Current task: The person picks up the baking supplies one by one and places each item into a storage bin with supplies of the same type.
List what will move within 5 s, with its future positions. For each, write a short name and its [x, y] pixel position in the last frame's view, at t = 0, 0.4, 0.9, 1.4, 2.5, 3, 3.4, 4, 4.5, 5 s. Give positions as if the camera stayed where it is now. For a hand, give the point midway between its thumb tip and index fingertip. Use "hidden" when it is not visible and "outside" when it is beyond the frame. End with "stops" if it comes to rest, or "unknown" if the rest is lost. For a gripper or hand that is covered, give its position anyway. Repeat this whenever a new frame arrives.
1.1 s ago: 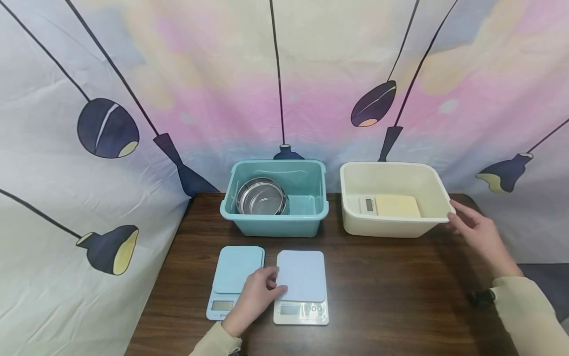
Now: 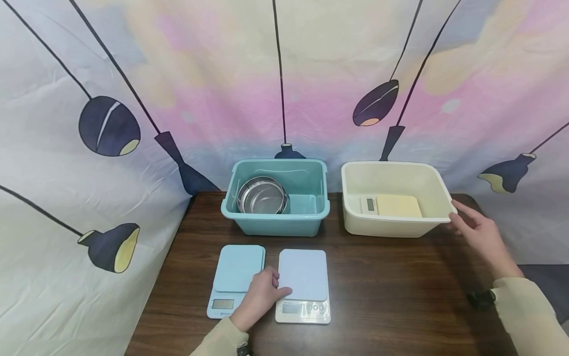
white kitchen scale with pale lavender platform: [303, 286] [309, 284] [311, 284] [311, 282] [317, 279] [318, 279] [318, 279] [326, 287] [343, 282] [356, 261]
left hand: [278, 287] [284, 288] [285, 287] [284, 278] [288, 285] [288, 286] [285, 285] [291, 286] [305, 278] [316, 254]

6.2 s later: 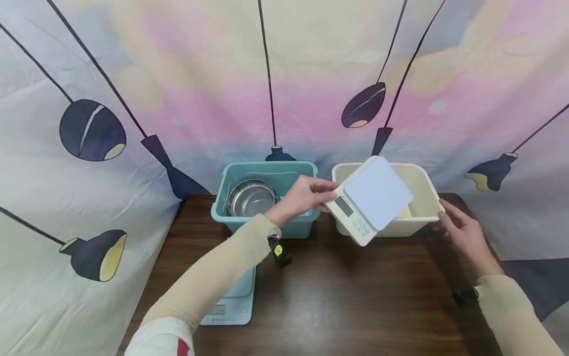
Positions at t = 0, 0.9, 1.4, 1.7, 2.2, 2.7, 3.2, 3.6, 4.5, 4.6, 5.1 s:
white kitchen scale with pale lavender platform: [371, 200] [384, 169] [386, 178] [386, 186] [387, 195] [391, 200] [385, 203] stops
left hand: [332, 192] [352, 157] [359, 160] [360, 167] [364, 177] [367, 183] [364, 178] [361, 170] [360, 180] [360, 184] [351, 197]

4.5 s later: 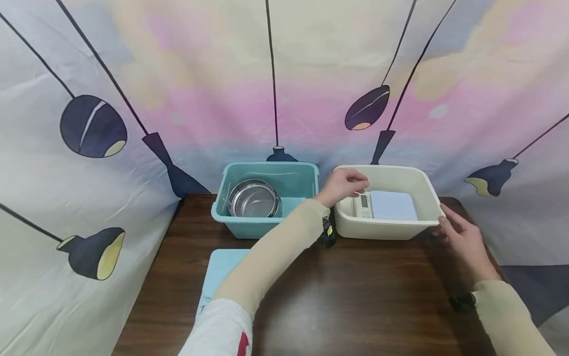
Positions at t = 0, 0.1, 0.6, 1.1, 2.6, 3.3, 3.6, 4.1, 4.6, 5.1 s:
light blue kitchen scale: [219, 274] [219, 274] [219, 274] [219, 274] [219, 274] [219, 274] [219, 274] [219, 274] [219, 274] [227, 292]
left hand: [362, 183] [362, 187] [352, 199] [334, 212] [262, 246] [221, 260] [206, 262] [204, 272] [202, 281] [200, 289]

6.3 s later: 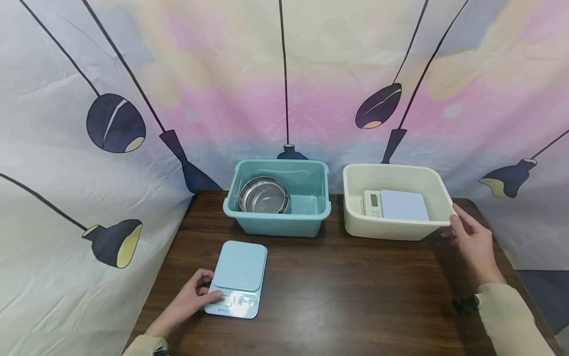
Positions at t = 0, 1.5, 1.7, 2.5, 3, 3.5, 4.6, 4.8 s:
light blue kitchen scale: [237, 278] [237, 273] [237, 273] [250, 277] [261, 278] [273, 279] [304, 282] [308, 280]
left hand: [210, 285] [202, 283] [200, 282] [211, 280] [223, 278] [234, 276] [262, 274] [267, 271]

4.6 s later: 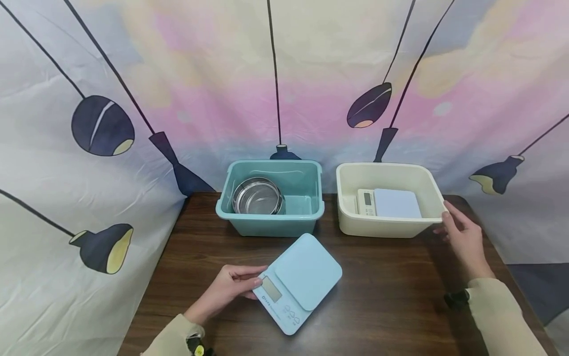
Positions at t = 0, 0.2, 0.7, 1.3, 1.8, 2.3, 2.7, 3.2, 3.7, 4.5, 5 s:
light blue kitchen scale: [299, 283] [303, 281] [322, 270] [348, 250] [364, 229] [379, 197] [383, 189] [386, 176] [388, 183] [393, 194] [396, 197]
left hand: [257, 276] [261, 273] [282, 260] [306, 240] [323, 218] [339, 184] [348, 164] [351, 158] [356, 162] [362, 171] [363, 176]

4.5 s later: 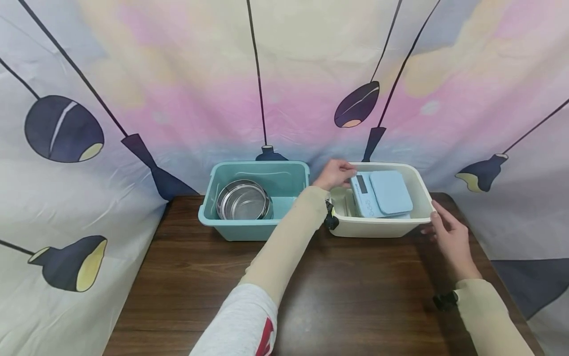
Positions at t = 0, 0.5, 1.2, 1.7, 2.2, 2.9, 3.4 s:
left hand: [350, 172] [352, 177] [352, 172] [351, 170] [350, 175] [338, 200] [319, 219]

